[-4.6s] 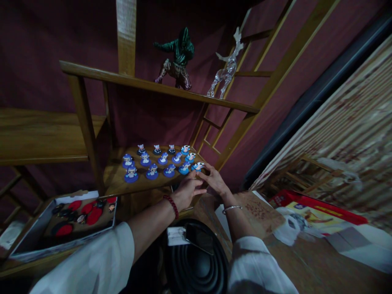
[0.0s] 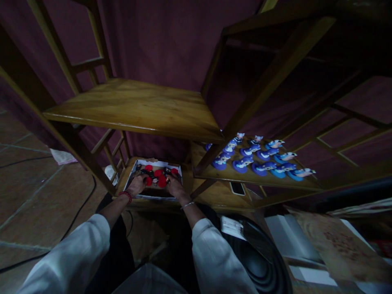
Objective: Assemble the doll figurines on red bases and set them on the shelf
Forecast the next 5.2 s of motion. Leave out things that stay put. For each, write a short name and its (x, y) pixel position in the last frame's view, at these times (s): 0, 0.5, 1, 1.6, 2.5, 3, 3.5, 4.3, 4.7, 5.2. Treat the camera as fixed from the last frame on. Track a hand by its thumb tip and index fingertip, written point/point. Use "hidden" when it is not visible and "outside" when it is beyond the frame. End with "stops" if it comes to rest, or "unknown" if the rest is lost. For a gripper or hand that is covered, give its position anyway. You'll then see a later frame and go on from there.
round red base: (148, 181) (151, 181) (153, 180) (154, 181) (155, 184) (156, 186) stops
right hand: (170, 184)/(165, 177) (165, 187)/(162, 185) (163, 189)/(160, 188) (162, 190)/(159, 191) (163, 189)/(159, 188) (165, 186)/(160, 182) (164, 187)/(160, 181) (163, 189)/(158, 186) stops

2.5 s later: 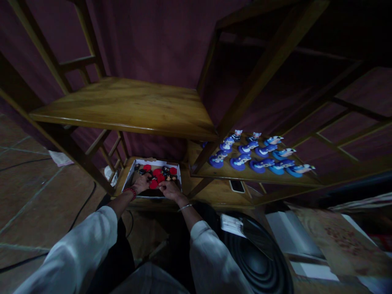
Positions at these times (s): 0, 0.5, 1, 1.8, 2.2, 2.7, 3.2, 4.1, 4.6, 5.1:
right hand: (161, 188)/(157, 187) (163, 185)/(158, 181) (163, 186)/(158, 180) (161, 188)/(157, 186) (161, 188)/(158, 186) (162, 187)/(157, 184) (159, 184)/(159, 177) stops

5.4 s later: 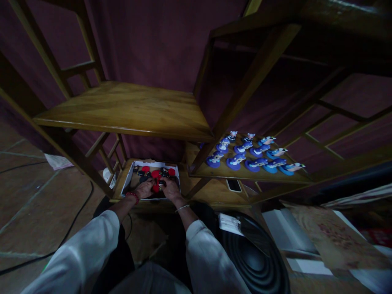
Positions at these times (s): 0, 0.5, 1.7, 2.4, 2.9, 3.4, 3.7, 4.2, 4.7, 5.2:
small dark doll figurine: (142, 173) (142, 173) (144, 175) (148, 180) (152, 183) (154, 186) (152, 185) stops
left hand: (154, 193)/(158, 187) (154, 193)/(156, 188) (142, 179)/(143, 173) unknown

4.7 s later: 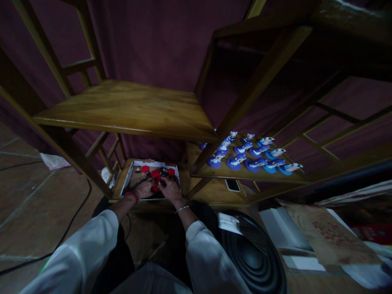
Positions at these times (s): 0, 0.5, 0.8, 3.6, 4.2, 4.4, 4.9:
left hand: (154, 193)/(158, 184) (154, 190)/(155, 186) (155, 185)/(156, 179) (143, 187)/(144, 181) (142, 186)/(144, 176) (144, 187)/(145, 178) (145, 184)/(146, 179)

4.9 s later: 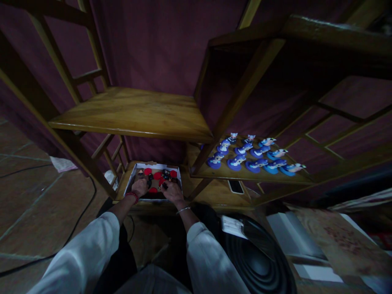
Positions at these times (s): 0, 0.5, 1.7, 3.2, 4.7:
left hand: (148, 186)/(148, 181) (147, 183)/(150, 181) (149, 183)/(153, 178) (153, 182)/(155, 178) (157, 180)/(157, 182)
right hand: (162, 187)/(162, 185) (162, 186)/(163, 185) (163, 186)/(164, 185) (163, 184)/(162, 181) (163, 183)/(164, 178)

